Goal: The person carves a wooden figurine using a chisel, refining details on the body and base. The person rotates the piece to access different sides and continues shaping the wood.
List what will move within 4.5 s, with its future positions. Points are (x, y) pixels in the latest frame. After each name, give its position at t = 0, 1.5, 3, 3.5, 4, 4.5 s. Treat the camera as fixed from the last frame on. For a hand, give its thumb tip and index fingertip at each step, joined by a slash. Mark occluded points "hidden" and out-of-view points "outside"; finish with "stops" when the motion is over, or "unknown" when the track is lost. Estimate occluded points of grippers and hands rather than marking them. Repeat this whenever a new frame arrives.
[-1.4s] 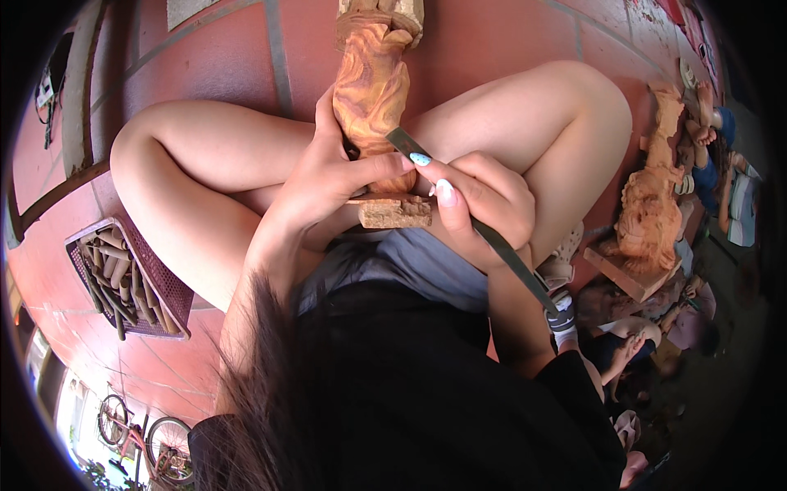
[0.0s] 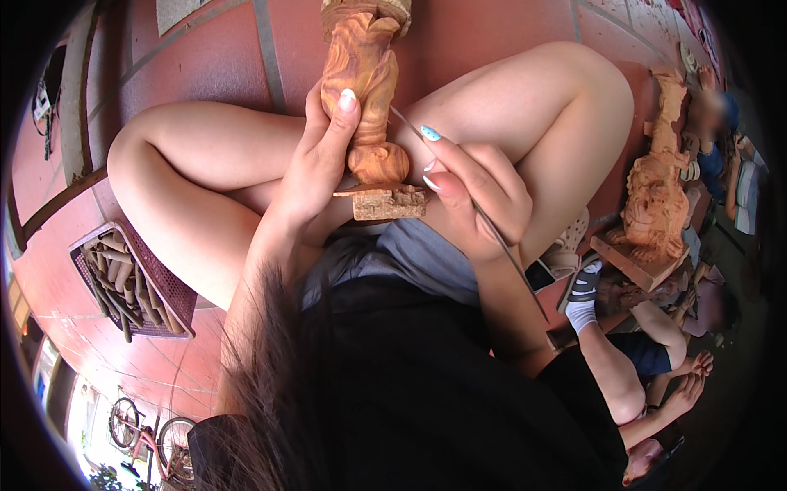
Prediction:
carved wooden figurine: (362, 69) (359, 69) (360, 69) (365, 69) (360, 69) (378, 69)
long flat metal chisel: (476, 209) (514, 175) (531, 78) (547, 75) (549, 77) (558, 75)
left hand: (347, 92)/(351, 80) (382, 107)/(348, 75) (398, 131)/(358, 83) (340, 59)/(368, 69) (348, 22)/(381, 32) (345, 50)/(330, 46)
right hand: (414, 180)/(435, 133) (464, 134)/(464, 131) (421, 56)/(416, 54) (444, 45)/(434, 52) (454, 30)/(448, 39) (480, 26)/(471, 41)

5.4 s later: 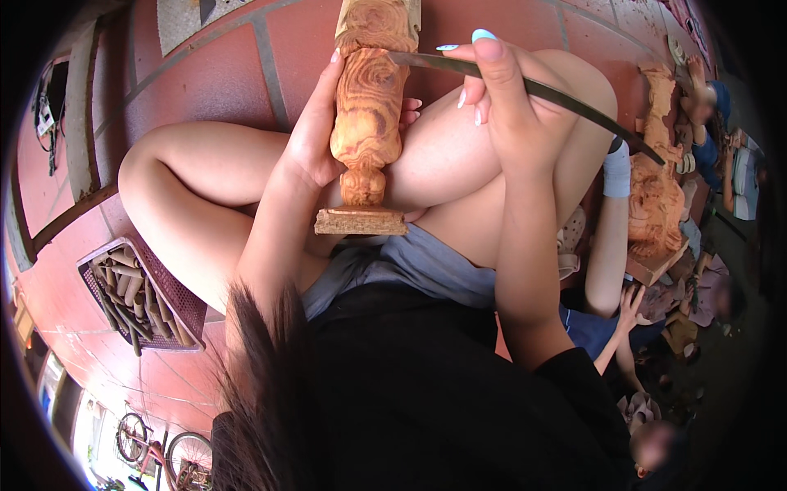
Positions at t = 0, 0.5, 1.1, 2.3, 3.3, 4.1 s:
long flat metal chisel: (532, 87) (532, 87) (515, 197) (502, 160) stops
left hand: (344, 56)/(404, 77) (325, 65)/(379, 68) (365, 165)/(394, 93) (325, 81)/(389, 90) (335, 78)/(395, 91) (336, 78)/(392, 91)
right hand: (468, 41)/(461, 71) (471, 41)/(456, 67) (466, 179)/(466, 178) (443, 126)/(431, 155) stops

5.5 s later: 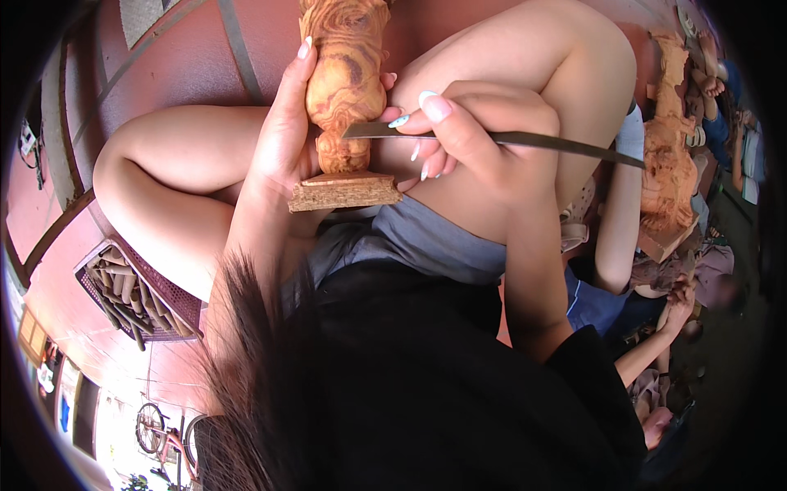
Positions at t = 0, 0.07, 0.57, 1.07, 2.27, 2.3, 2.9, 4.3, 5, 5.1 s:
carved wooden figurine: (346, 58) (349, 57) (344, 56) (345, 55) (345, 58) (346, 59) (346, 59) (332, 45) (331, 51) (330, 52)
long flat metal chisel: (498, 137) (507, 140) (509, 139) (504, 139) (514, 153) (516, 154) (511, 139) (508, 156) (507, 170) (518, 177)
left hand: (297, 43)/(373, 52) (297, 42)/(373, 52) (296, 44)/(369, 51) (296, 41)/(372, 50) (296, 42)/(366, 42) (295, 42)/(367, 42) (294, 40)/(368, 45) (273, 48)/(359, 48) stops
right hand: (433, 105)/(418, 133) (436, 104)/(421, 131) (437, 101)/(420, 130) (430, 100)/(417, 129) (438, 109)/(436, 144) (443, 110)/(440, 146) (433, 99)/(424, 131) (436, 113)/(446, 152) (439, 124)/(451, 156) (445, 135)/(457, 167)

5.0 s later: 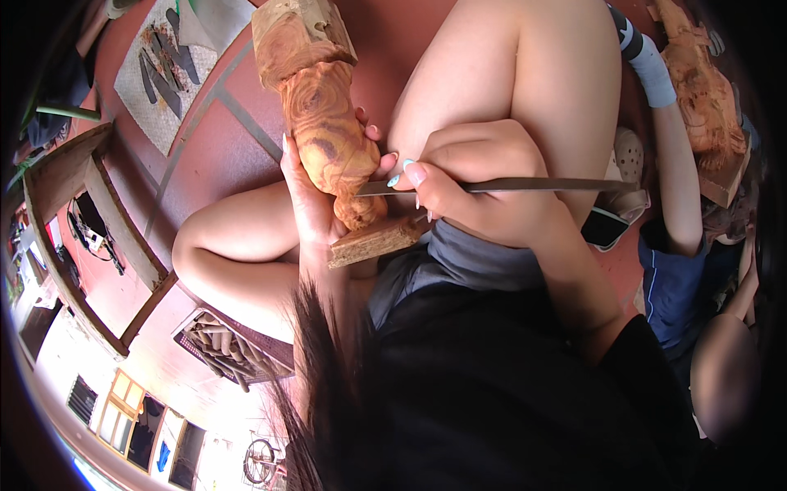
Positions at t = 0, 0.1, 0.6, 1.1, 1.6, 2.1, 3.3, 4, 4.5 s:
long flat metal chisel: (498, 184) (512, 187) (505, 195) (496, 228) (494, 232) (504, 237) (492, 223) (564, 93) (628, 53)
left hand: (276, 138)/(352, 105) (275, 137)/(350, 106) (283, 131)/(356, 107) (281, 128)/(354, 103) (283, 127)/(355, 102) (287, 128)/(355, 105) (285, 125)/(359, 104) (374, 192)/(335, 145) (365, 180)/(346, 148)
right hand: (412, 169)/(443, 188) (423, 176)/(452, 196) (423, 184)/(448, 195) (442, 198)/(424, 200) (443, 205)/(428, 202) (446, 211)/(434, 212) (427, 203)/(433, 207) (651, 72)/(547, 90) (663, 47)/outside

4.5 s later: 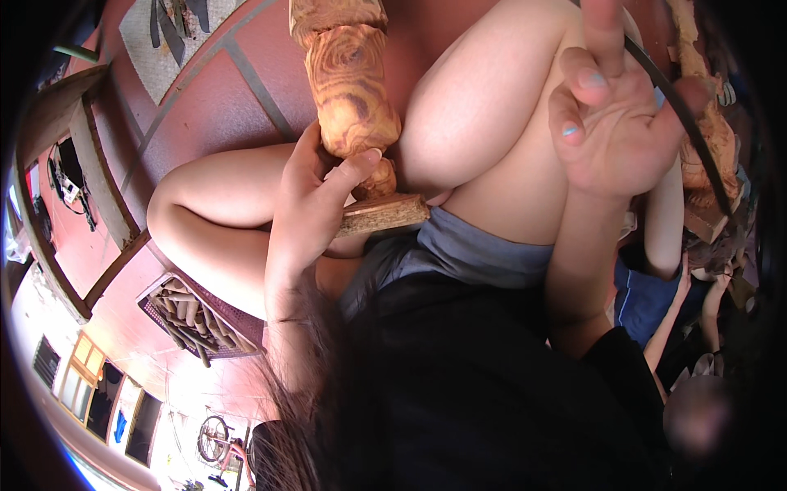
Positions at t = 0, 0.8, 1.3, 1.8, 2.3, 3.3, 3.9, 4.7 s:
long flat metal chisel: (664, 86) (548, 109) (522, 125) (515, 109) (506, 173) (513, 162) (529, 160) (534, 113)
left hand: (376, 152)/(356, 117) (355, 175)/(362, 123) (345, 158)/(356, 124) (343, 148)/(363, 128) (345, 148)/(364, 127) (346, 144)/(364, 124) (348, 158)/(359, 125) (386, 180)/(366, 126)
right hand: (693, 89)/outside (500, 102)/(460, 110) (413, 145)/(430, 142) (429, 119)/(423, 134) (431, 161)/(428, 157) (430, 151)/(439, 157) (433, 153)/(437, 161) (463, 111)/(455, 100)

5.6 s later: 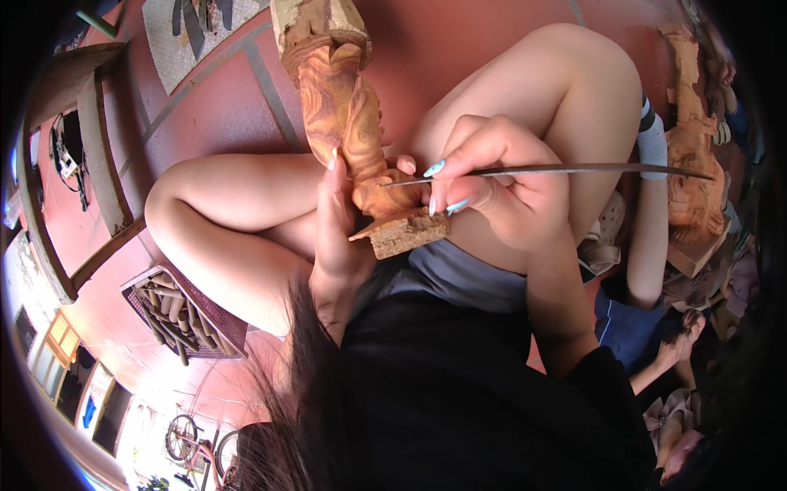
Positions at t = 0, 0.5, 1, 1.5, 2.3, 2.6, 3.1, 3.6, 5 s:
carved wooden figurine: (338, 104) (350, 106) (353, 107) (358, 103) (365, 106) (362, 108) (358, 106) (350, 108) (350, 109)
long flat metal chisel: (548, 168) (499, 237) (516, 256) (518, 252) (523, 253) (527, 243) (529, 234) (532, 247) (525, 234)
left hand: (318, 159)/(386, 136) (340, 149)/(385, 145) (337, 145)/(381, 139) (345, 137)/(387, 134) (364, 131)/(386, 133) (363, 133)/(386, 138) (333, 123)/(380, 128) (338, 151)/(380, 147) (337, 150)/(382, 146)
right hand: (441, 198)/(442, 181) (429, 236)/(421, 203) (444, 241)/(441, 215) (443, 239)/(443, 210) (452, 240)/(447, 211) (447, 251)/(442, 207) (443, 246)/(439, 208) (442, 248)/(438, 218) (434, 221)/(427, 204)

